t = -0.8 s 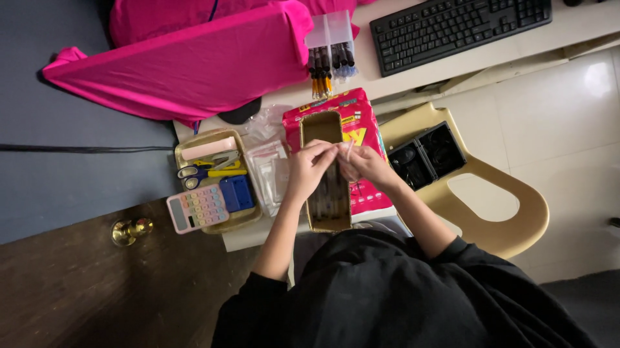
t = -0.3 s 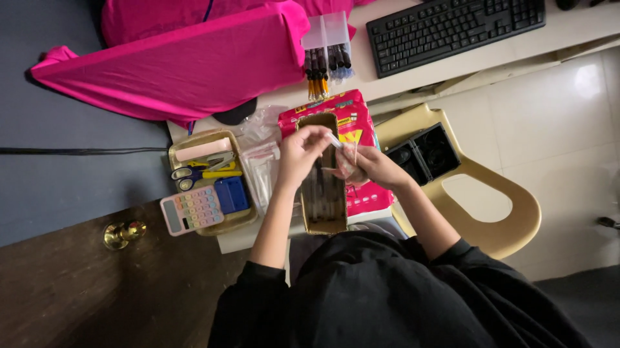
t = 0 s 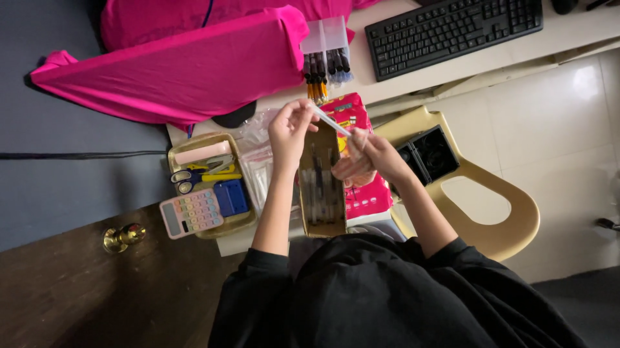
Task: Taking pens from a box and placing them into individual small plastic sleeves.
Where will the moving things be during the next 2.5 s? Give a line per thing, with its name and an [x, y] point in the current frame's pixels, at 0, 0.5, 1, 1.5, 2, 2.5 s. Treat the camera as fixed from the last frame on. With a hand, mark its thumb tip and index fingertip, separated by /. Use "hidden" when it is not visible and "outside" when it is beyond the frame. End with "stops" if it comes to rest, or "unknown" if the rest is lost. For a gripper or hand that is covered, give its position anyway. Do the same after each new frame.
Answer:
white translucent pen: [331, 122] [334, 97] [343, 85] hidden hidden hidden
small patterned plastic sleeve: [353, 163] [361, 162] [361, 161] [359, 158] [371, 151] [343, 162]
left hand: [311, 108]/[312, 103] [339, 109]/[338, 100] [339, 100]/[343, 91] [332, 153]/[331, 151] [333, 180]/[336, 168] [331, 159]/[329, 156]
right hand: [359, 135]/[348, 134] [376, 135]/[365, 141] [376, 135]/[365, 142] [384, 136]/[374, 134] [390, 135]/[374, 132] [341, 161]/[328, 154]

